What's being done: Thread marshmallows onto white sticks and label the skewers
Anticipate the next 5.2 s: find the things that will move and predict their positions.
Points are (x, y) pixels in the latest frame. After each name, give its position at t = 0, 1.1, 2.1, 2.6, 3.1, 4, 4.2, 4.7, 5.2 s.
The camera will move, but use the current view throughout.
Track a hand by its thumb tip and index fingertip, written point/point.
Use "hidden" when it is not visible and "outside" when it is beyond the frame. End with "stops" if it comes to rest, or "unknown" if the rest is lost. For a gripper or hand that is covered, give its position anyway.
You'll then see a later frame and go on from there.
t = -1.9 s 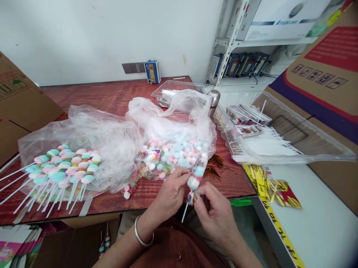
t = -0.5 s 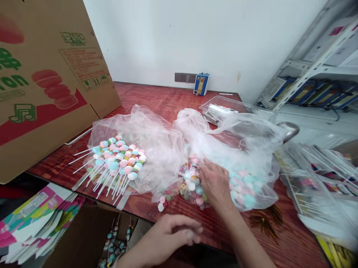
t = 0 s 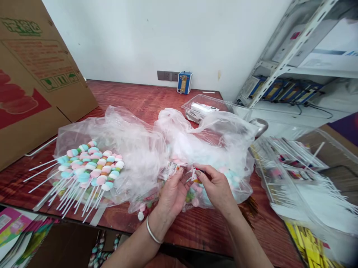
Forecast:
printed clear candy wrapper: (182, 173) (215, 238) (160, 255) outside outside (151, 196) (159, 203) (176, 208) (186, 200)
pastel marshmallow skewer with pink end: hidden hidden hidden hidden (70, 152) (168, 201) (206, 220) (209, 234) (204, 231)
left hand: (185, 168)/(184, 165) (224, 233)/(211, 217) (158, 243)/(161, 239) outside (47, 265)/(62, 262) (145, 192)/(144, 189) (158, 199)/(157, 192) (180, 200)/(178, 201) (195, 192)/(194, 188)
right hand: (197, 170)/(192, 166) (237, 248)/(229, 254) (204, 241)/(197, 238) (75, 180)/(74, 189) (30, 158)/(42, 155) unknown

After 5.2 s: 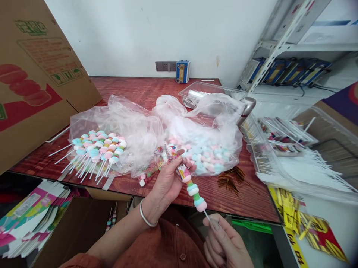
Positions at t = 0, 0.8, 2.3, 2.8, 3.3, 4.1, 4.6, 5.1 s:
printed clear candy wrapper: (176, 162) (177, 161) (181, 162) (183, 163) (183, 162) (181, 163) (184, 162) (191, 164)
pastel marshmallow skewer with pink end: (191, 187) (189, 178) (190, 178) (191, 178) (192, 177) (189, 178) (193, 176) (196, 179)
left hand: (183, 156)/(182, 154) (185, 158)/(187, 162) (183, 156)/(188, 165) (185, 156)/(191, 165) (184, 156)/(193, 167) (189, 159)/(189, 166) (191, 163)/(194, 167) (200, 170)/(204, 175)
right hand: (212, 219)/(204, 225) (207, 208)/(205, 222) (203, 203)/(201, 217) (200, 202)/(198, 213) (205, 197)/(201, 212) (203, 199)/(199, 210) (207, 195)/(202, 205) (204, 200)/(201, 207)

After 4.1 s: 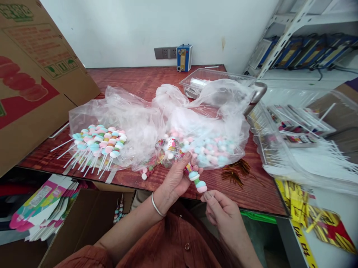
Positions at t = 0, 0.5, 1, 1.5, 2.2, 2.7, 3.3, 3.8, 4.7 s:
printed clear candy wrapper: (183, 156) (186, 156) (193, 157) (186, 157) (193, 156) (187, 151) (191, 150) (196, 149) (196, 155)
pastel marshmallow skewer with pink end: (191, 172) (195, 170) (199, 172) (195, 171) (200, 170) (195, 166) (199, 166) (202, 167) (199, 162)
left hand: (191, 153)/(191, 159) (193, 156)/(196, 161) (203, 163)/(207, 169) (190, 152)/(195, 159) (203, 161)/(204, 161) (191, 147)/(195, 151) (200, 153)/(203, 156) (201, 154)/(210, 165) (203, 146)/(203, 153)
right hand: (206, 193)/(202, 203) (210, 189)/(205, 199) (207, 194)/(203, 201) (207, 195)/(205, 200) (209, 189)/(206, 198) (208, 191)/(199, 199) (208, 193)/(203, 199) (211, 190)/(203, 198) (209, 188)/(203, 192)

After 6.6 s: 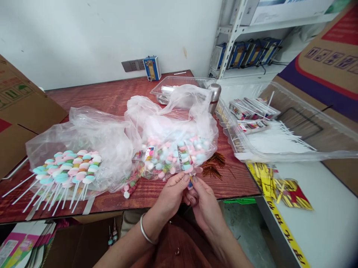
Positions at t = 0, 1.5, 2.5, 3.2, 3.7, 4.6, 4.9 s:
printed clear candy wrapper: (186, 163) (212, 184) (208, 167) (200, 181) (192, 185) hidden hidden
pastel marshmallow skewer with pink end: (186, 164) (212, 184) (208, 167) (200, 182) (192, 185) hidden hidden
gold twist tie: hidden hidden (196, 175) (207, 177) (192, 203) hidden hidden
left hand: (191, 176)/(197, 176) (193, 186)/(200, 187) (194, 178)/(198, 174) (186, 185)/(200, 194) (184, 189)/(199, 187) (129, 214)/(139, 203) (157, 159)/(167, 158)
right hand: (192, 178)/(192, 188) (213, 184)/(213, 194) (201, 178)/(198, 179) (207, 186)/(203, 189) (194, 199)/(200, 206) (151, 149)/(151, 153) (154, 145)/(149, 144)

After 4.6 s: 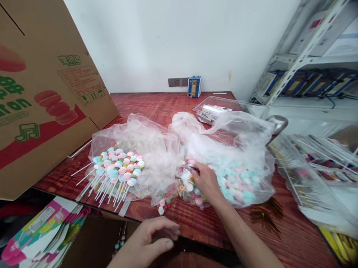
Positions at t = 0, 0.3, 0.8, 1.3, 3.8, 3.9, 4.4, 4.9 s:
printed clear candy wrapper: (187, 170) (190, 172) (202, 178) (216, 189) (204, 187) (209, 188) (217, 195) (219, 196)
pastel marshmallow skewer with blue end: hidden hidden hidden hidden hidden (258, 215) (258, 223) (262, 230)
left hand: (174, 241)/(180, 229) (206, 185)/(216, 187) (217, 177)/(214, 178) (218, 180)/(215, 184) (211, 180)/(209, 180) (216, 181)/(213, 181) (220, 187)/(218, 187) (224, 191)/(220, 191)
right hand: (192, 168)/(191, 172) (201, 167)/(194, 163) (229, 186)/(229, 192) (248, 196)/(241, 214) unknown

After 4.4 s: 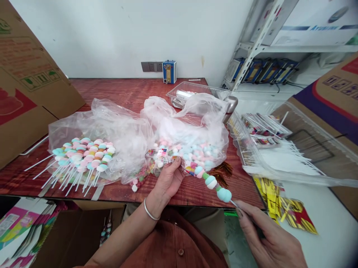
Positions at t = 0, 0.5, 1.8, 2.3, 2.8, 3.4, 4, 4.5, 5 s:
printed clear candy wrapper: (179, 165) (180, 165) (179, 166) (182, 164) (185, 163) stops
pastel marshmallow skewer with blue end: (208, 179) (209, 183) (191, 181) (189, 178) (191, 175) (194, 172) stops
left hand: (181, 157)/(180, 159) (184, 160)/(182, 161) (187, 158)/(187, 160) (185, 157)/(191, 162) (189, 161)/(196, 169) (196, 161)/(200, 169) (189, 157)/(192, 163) (185, 154)/(194, 162) (191, 158)/(198, 165)
right hand: (238, 216)/(232, 202) (242, 224)/(236, 209) (208, 211)/(204, 212) (203, 197)/(198, 210) (200, 194)/(198, 203) (199, 195)/(198, 205) (199, 194)/(198, 206) (203, 194)/(201, 205) (202, 193)/(198, 202)

